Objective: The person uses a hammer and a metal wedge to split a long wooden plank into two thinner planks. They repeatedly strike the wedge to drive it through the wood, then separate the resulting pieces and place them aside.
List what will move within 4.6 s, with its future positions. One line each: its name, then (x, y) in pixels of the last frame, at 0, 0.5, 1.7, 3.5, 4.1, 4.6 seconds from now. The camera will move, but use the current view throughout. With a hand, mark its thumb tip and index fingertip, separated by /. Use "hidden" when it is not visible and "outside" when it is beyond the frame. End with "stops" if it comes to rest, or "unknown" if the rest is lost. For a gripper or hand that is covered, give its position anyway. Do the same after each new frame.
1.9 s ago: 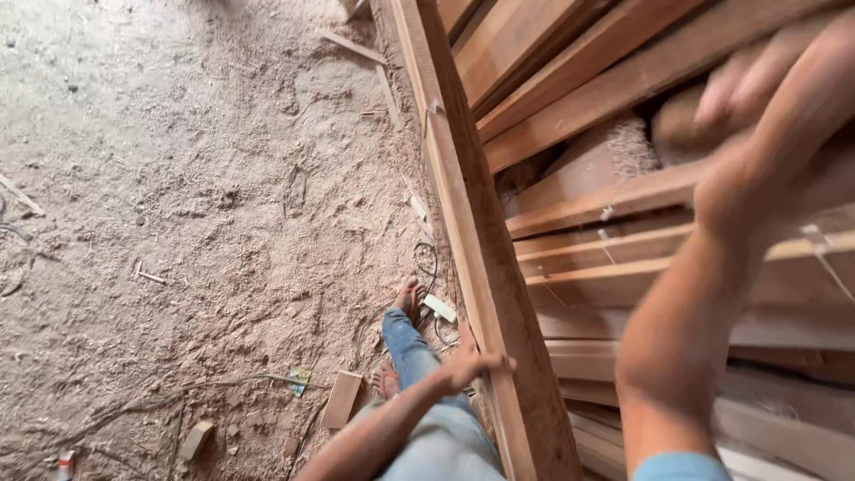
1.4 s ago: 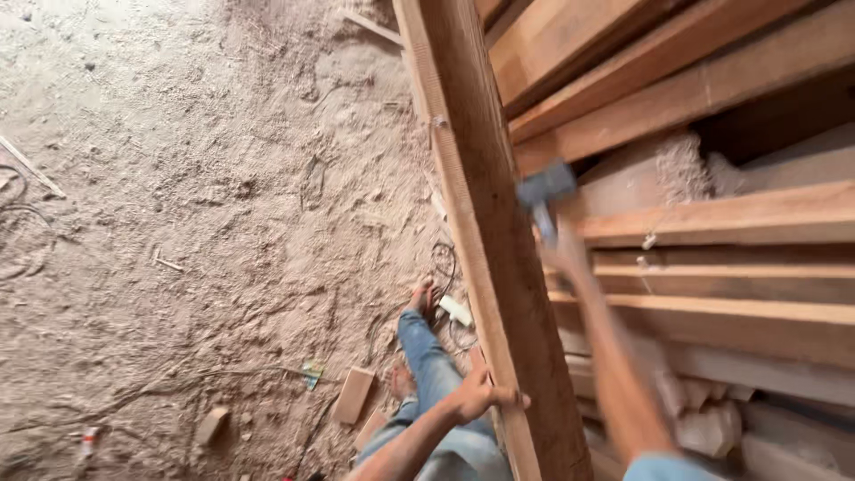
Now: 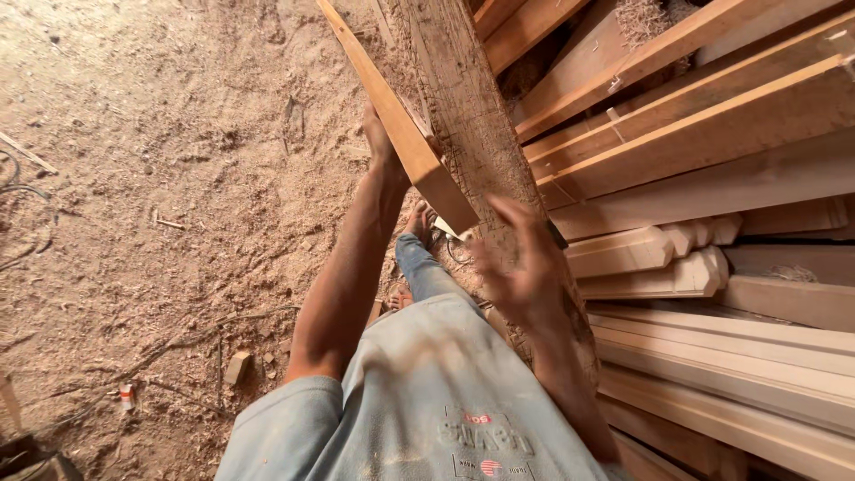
black-headed hatchet hammer with wooden handle: (557, 240) (557, 240) (557, 240) outside outside outside
long wooden plank with a string tie: (381, 96) (362, 108) (433, 98) outside stops
left hand: (370, 97)/(405, 109) (369, 138)/(407, 142) (440, 147)/(413, 110) (489, 197)/(434, 151) (483, 210)/(432, 160) (480, 213)/(431, 169)
right hand: (475, 245)/(499, 203) (403, 261)/(394, 234) (514, 310)/(498, 331) (526, 77)/(544, 92) outside outside

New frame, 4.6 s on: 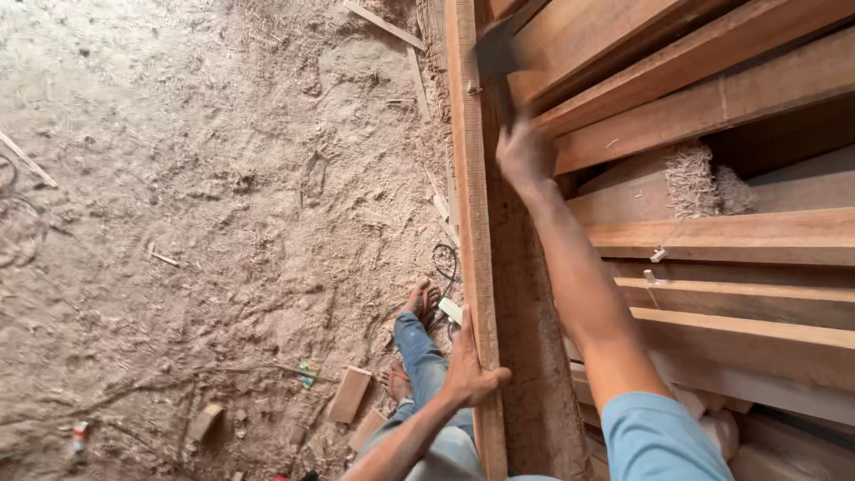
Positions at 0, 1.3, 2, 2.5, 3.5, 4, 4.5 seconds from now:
black-headed hatchet hammer with wooden handle: (498, 69) (549, 399) (569, 391) outside (505, 78) (537, 314) (547, 408)
long wooden plank with a string tie: (469, 140) (561, 308) (489, 197) (468, 151) (470, 149) (474, 134) (516, 231)
left hand: (501, 373)/(455, 307) (550, 404)/(518, 289) (526, 368)/(490, 314) (508, 390)/(469, 325) (491, 401)/(448, 336) (504, 384)/(460, 324) (531, 418)/(498, 327)
right hand: (503, 114)/(521, 96) (516, 434)/(527, 431) (532, 424)/(536, 420) (844, 219)/outside (522, 124)/(539, 103) (521, 363)/(526, 347) (528, 458)/(559, 441)

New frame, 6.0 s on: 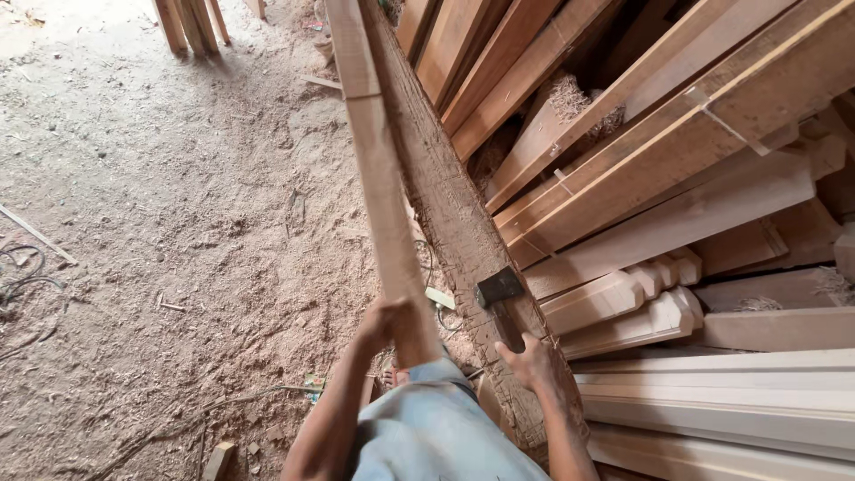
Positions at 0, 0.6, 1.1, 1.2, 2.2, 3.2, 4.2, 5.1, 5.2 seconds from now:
black-headed hatchet hammer with wooden handle: (504, 303) (502, 302) (501, 305) (500, 305) (470, 142) (431, 0) (501, 311) stops
long wooden plank with a string tie: (367, 120) (376, 130) (394, 113) (397, 116) (373, 120) (373, 120) (395, 149) (412, 120) (416, 125)
left hand: (406, 297)/(404, 295) (377, 217)/(422, 224) (367, 131)/(428, 130) (367, 130)/(428, 129) (401, 263)/(434, 277) (396, 273)/(429, 286) (402, 236)/(437, 246) (385, 127)/(437, 132) (387, 128)/(440, 132)
right hand: (498, 346)/(516, 346) (498, 346)/(517, 346) (494, 347)/(514, 345) (494, 347)/(512, 347) (460, 189)/(477, 180) (405, 71)/(415, 75) (490, 352)/(516, 338) (492, 355)/(515, 347) (492, 355)/(515, 347)

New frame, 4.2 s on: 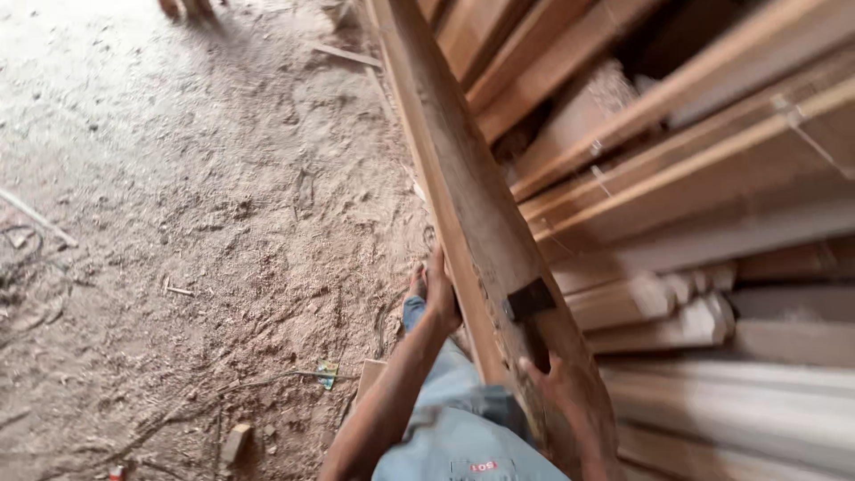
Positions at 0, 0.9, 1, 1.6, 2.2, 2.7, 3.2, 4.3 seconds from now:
black-headed hatchet hammer with wooden handle: (532, 317) (528, 317) (528, 317) (530, 318) (507, 259) outside outside (459, 153)
long wooden plank with a string tie: (427, 147) (487, 150) (491, 155) (469, 155) (400, 108) (397, 101) (393, 103) (383, 100)
left hand: (435, 244)/(470, 252) (453, 157)/(514, 163) (456, 159)/(517, 163) (441, 195)/(499, 215) (466, 300)/(433, 262) (466, 307)/(433, 263) (457, 307)/(420, 269) (446, 308)/(409, 270)
right hand: (521, 361)/(546, 345) (522, 363)/(544, 353) (522, 364)/(544, 354) (524, 366)/(546, 355) (490, 287)/(494, 278) (419, 8)/(429, 2) (406, 18)/(423, 19) (458, 183)/(469, 197)

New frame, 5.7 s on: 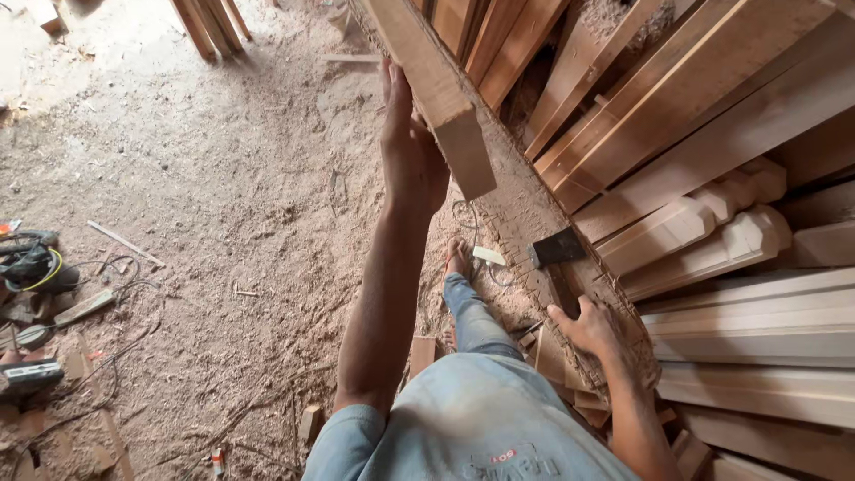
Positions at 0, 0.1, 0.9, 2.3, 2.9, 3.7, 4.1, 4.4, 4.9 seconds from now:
black-headed hatchet hammer with wooden handle: (560, 265) (560, 266) (560, 260) (560, 260) (560, 260) (560, 260) (560, 260) (545, 262) (550, 280)
long wooden plank with a string tie: (414, 51) (415, 57) (366, 111) outside (425, 48) (525, 14) outside outside outside
left hand: (393, 80)/(390, 55) (394, 83)/(389, 65) (432, 294)/(429, 297) (466, 238)/(435, 157) (410, 67)/(419, 79) outside/(464, 1) outside outside outside
right hand: (550, 309)/(584, 294) (549, 309)/(583, 295) (501, 281)/(513, 274) (505, 151)/(452, 157) (553, 278)/(542, 280) (752, 336)/(808, 334) (594, 207)/(613, 213) (564, 237)/(581, 247) (545, 247)/(560, 263)

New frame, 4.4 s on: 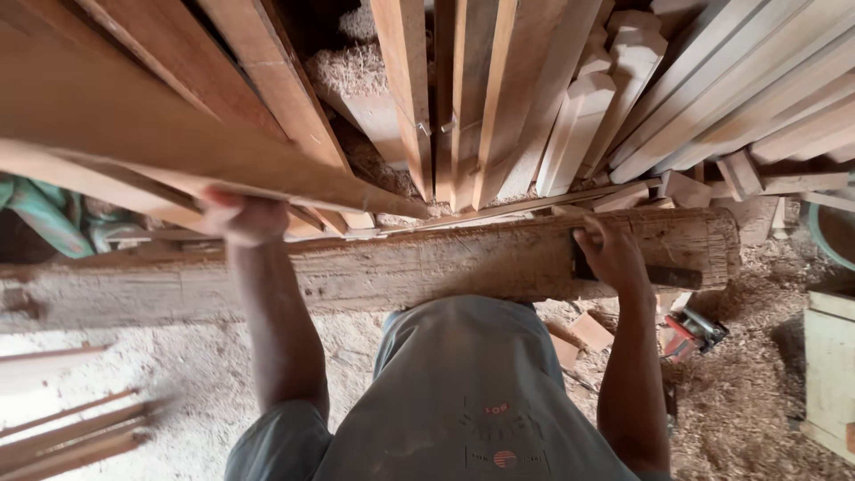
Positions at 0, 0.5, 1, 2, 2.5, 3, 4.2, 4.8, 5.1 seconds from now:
black-headed hatchet hammer with wooden handle: (594, 263) (600, 256) (605, 237) (605, 237) (605, 237) (605, 237) (605, 237) hidden hidden
long wooden plank with a string tie: (174, 140) (326, 29) outside outside outside outside hidden hidden hidden
long wooden plank with a dark cross mark: (271, 77) (271, 77) (271, 77) (416, 31) (458, 167) (432, 224) (327, 205) (327, 205) hidden
left hand: (226, 190)/(243, 185) (299, 16)/(309, 32) outside (416, 148)/(311, 73) (725, 139)/outside (543, 270)/(602, 179) (636, 382)/(606, 343) (610, 429)/(576, 405) (652, 432)/(624, 410)
right hand: (579, 235)/(588, 217) (577, 254)/(592, 242) (594, 273)/(607, 261) unknown

